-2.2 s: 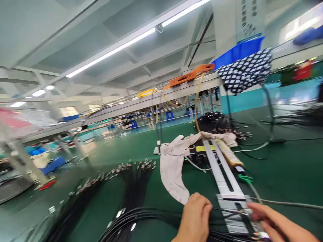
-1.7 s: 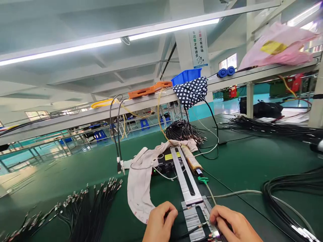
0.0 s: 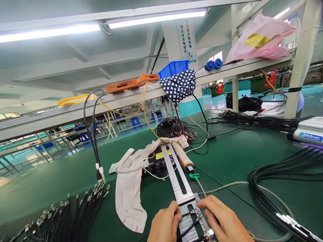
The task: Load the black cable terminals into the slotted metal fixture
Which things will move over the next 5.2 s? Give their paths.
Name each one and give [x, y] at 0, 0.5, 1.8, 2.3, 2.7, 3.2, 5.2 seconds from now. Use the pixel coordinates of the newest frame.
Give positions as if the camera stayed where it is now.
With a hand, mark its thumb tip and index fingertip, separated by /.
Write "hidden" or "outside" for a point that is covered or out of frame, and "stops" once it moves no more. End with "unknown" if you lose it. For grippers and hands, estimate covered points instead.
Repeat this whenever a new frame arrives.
black cable with metal terminal: hidden hidden [181, 212] [185, 221] [185, 219] [187, 221] hidden
left hand: [175, 215]/[180, 218] [177, 216]/[181, 220] [176, 221]/[175, 225] [175, 219]/[178, 232] [175, 221]/[177, 227] [177, 221]/[181, 228] unknown
right hand: [206, 210]/[196, 211] [204, 228]/[185, 213] [205, 198]/[199, 204] [204, 200]/[200, 204] [204, 201]/[201, 207] [203, 206]/[193, 212] [202, 208]/[202, 216]

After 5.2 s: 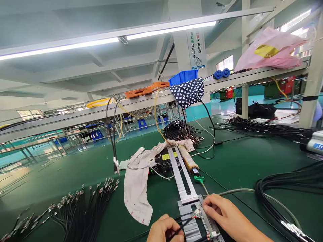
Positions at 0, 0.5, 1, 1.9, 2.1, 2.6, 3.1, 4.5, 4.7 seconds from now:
right hand: [205, 207]/[205, 214] [204, 205]/[208, 216] [205, 205]/[208, 215] [210, 214]/[205, 212] [208, 219]/[204, 212] [207, 210]/[199, 215] [207, 236]/[192, 229] [219, 220]/[220, 232] [218, 218]/[221, 230]

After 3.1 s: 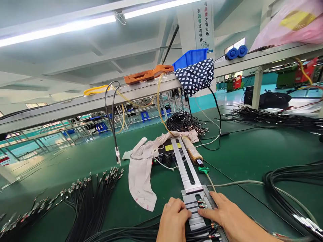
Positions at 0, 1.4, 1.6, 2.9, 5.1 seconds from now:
left hand: [186, 213]/[191, 218] [179, 212]/[180, 222] [178, 211]/[180, 220] [186, 217]/[187, 224] [178, 218]/[185, 231]
right hand: [209, 222]/[195, 215] [224, 210]/[225, 222] [223, 208]/[225, 219] [220, 221]/[199, 215] [218, 203]/[210, 209]

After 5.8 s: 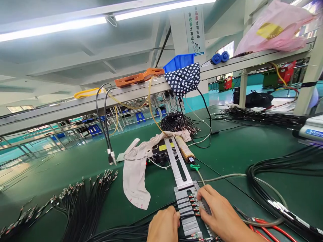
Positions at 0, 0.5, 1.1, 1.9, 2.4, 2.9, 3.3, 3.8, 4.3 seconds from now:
left hand: [173, 211]/[177, 226] [174, 214]/[177, 223] [181, 214]/[178, 225] [178, 231]/[184, 228] [180, 228]/[186, 225] [179, 219]/[186, 222] [183, 231]/[189, 229] [183, 224]/[188, 227] [183, 224]/[187, 227]
right hand: [204, 209]/[197, 204] [203, 215]/[192, 221] [206, 221]/[192, 221] [204, 203]/[195, 207] [207, 204]/[198, 208] [207, 214]/[198, 207] [210, 215]/[201, 214] [206, 212]/[200, 210] [209, 214]/[201, 208]

